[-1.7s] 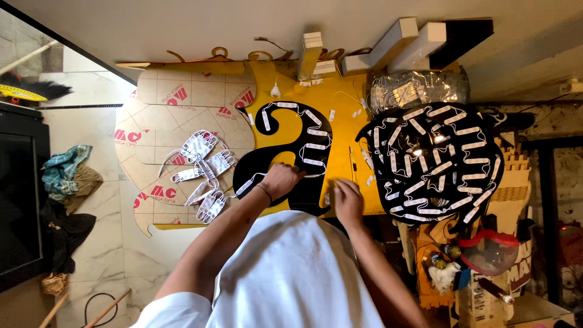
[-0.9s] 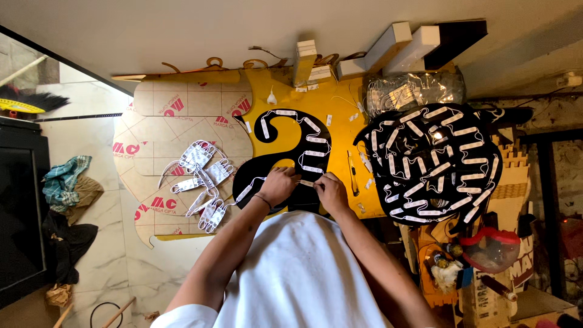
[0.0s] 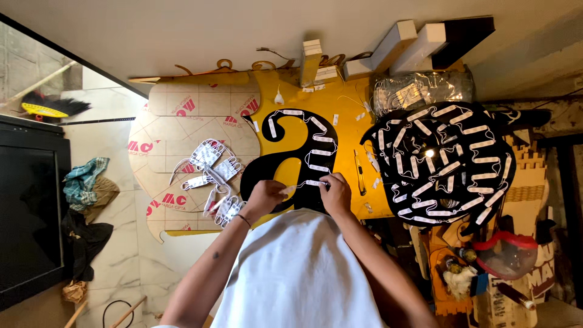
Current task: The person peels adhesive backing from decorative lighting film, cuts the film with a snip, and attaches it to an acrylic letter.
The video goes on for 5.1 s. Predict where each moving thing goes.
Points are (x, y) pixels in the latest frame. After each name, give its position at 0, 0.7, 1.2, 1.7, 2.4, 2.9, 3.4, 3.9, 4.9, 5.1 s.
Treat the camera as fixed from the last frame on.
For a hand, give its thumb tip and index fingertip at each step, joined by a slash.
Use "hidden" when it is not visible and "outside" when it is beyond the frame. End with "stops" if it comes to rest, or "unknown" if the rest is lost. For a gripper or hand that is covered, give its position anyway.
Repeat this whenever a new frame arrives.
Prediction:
string of white LED modules: (310, 183) (295, 199) (293, 201) (300, 202) (306, 210) (308, 211) (309, 207) (311, 199) (316, 201) (317, 215)
left hand: (282, 197)/(286, 186) (287, 204)/(293, 209) (287, 202)/(290, 202) (289, 205)/(296, 200) (302, 221)/(307, 214) (299, 212)/(300, 209) (293, 204)/(308, 195) (297, 206)/(303, 194) (299, 215)/(307, 194) (312, 217)/(309, 202)
right hand: (321, 184)/(321, 181) (300, 201)/(301, 199) (296, 202)/(299, 202) (355, 238)/(354, 229) (332, 239)/(336, 237) (306, 222)/(303, 227) (314, 214)/(314, 215) (321, 200)/(322, 200) (323, 212)/(327, 207) (324, 210)/(325, 208)

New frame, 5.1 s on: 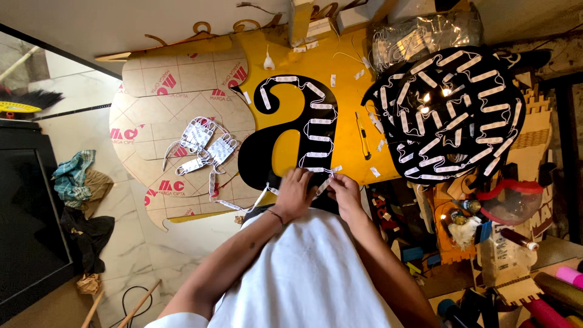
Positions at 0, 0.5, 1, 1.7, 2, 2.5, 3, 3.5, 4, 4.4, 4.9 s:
string of white LED modules: (322, 185) (320, 183) (319, 187) (316, 184) (314, 182) (313, 179) (317, 184) (327, 186) (319, 185) (317, 181) (312, 180)
left hand: (318, 188)/(312, 173) (307, 190)/(311, 189) (313, 202)/(312, 198) (302, 185)/(299, 186) (299, 180)/(295, 181) (300, 183)/(294, 185) (305, 184)/(297, 187) (318, 203)/(317, 204) (301, 190)/(306, 178) (299, 197)/(303, 188) (299, 196)/(305, 182)
right hand: (329, 179)/(329, 176) (328, 181)/(330, 172) (318, 185)/(321, 182) (326, 183)/(330, 179) (325, 184)/(329, 179) (354, 202)/(355, 200) (333, 191)/(332, 195) (321, 192)/(321, 192) (326, 190)/(320, 181) (326, 184)/(317, 177) (318, 186)/(315, 181)

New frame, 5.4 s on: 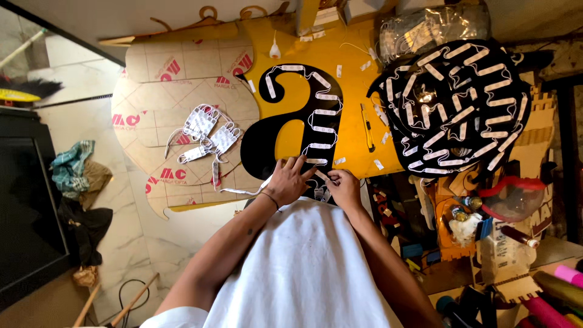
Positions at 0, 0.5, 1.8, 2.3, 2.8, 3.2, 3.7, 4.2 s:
string of white LED modules: (322, 175) (335, 162) (326, 149) (327, 154) (320, 150) (323, 147) (336, 152) (338, 151)
black acrylic letter a: (299, 116) (299, 116) (299, 116) (299, 116) (299, 116) (298, 96) stops
left hand: (307, 186)/(315, 167) (305, 179)/(312, 156) (318, 172)/(318, 146) (315, 169)/(321, 146) (311, 170)/(315, 145) (314, 170)/(320, 145) (318, 173)/(325, 148) (319, 173)/(328, 148)
right hand: (328, 181)/(329, 173) (341, 168)/(339, 166) (332, 153)/(327, 148) (330, 159)/(329, 153) (321, 163)/(323, 156) (331, 157)/(329, 152) (352, 154)/(353, 145) (353, 150)/(353, 141)

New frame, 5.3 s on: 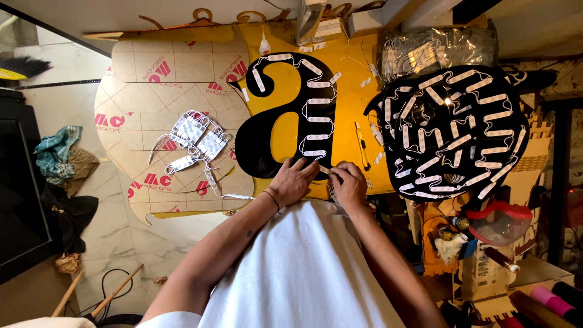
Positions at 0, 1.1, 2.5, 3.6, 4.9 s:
left hand: (309, 189)/(318, 167) (308, 191)/(319, 169) (280, 198)/(276, 193) (314, 172)/(312, 171) (312, 168)/(313, 165)

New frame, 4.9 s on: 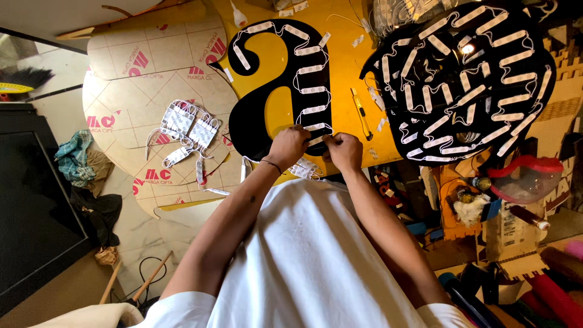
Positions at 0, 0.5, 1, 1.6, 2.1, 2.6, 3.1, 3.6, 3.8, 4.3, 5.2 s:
string of white LED modules: (316, 140) (322, 138) (320, 166) (328, 157) (327, 160) (317, 142) (318, 141) (320, 140) (320, 140) (321, 145) (320, 146)
left hand: (308, 143)/(310, 139) (310, 142)/(311, 148) (308, 140)/(326, 141) (306, 142)/(319, 145) (309, 142)/(325, 142) (309, 144)/(312, 138) (308, 144)/(313, 144) (311, 146)/(313, 145) (311, 146)/(312, 145) (313, 149)/(316, 149) (314, 150)/(318, 144)
right hand: (323, 139)/(324, 146) (324, 144)/(324, 147) (328, 167)/(330, 162) (339, 154)/(335, 147) (341, 152)/(343, 146) (327, 144)/(327, 136) (327, 143)/(327, 136) (342, 149)/(342, 141) (352, 142)/(353, 135) (323, 147)/(326, 143) (350, 163)/(352, 159)

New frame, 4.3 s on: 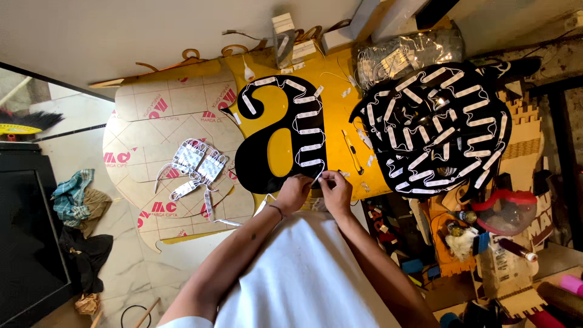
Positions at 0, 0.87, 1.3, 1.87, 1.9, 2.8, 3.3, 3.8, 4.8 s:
string of white LED modules: (317, 178) (317, 179) (318, 174) (317, 173) (317, 174) (317, 174) (313, 173) (305, 162) (313, 170)
left hand: (310, 182)/(313, 182) (311, 182)/(314, 177) (310, 180)/(313, 176) (312, 179)/(313, 176) (312, 179)/(312, 177) (308, 178)/(307, 178) (308, 180)/(305, 174) (298, 167)/(295, 147) (307, 183)/(310, 166)
right hand: (319, 180)/(322, 176) (344, 194)/(346, 191) (346, 181)/(348, 177) (347, 184)/(347, 178) (346, 184)/(346, 177) (324, 175)/(328, 168) (327, 154)/(328, 145) (309, 153)/(308, 141) (331, 176)/(332, 169)

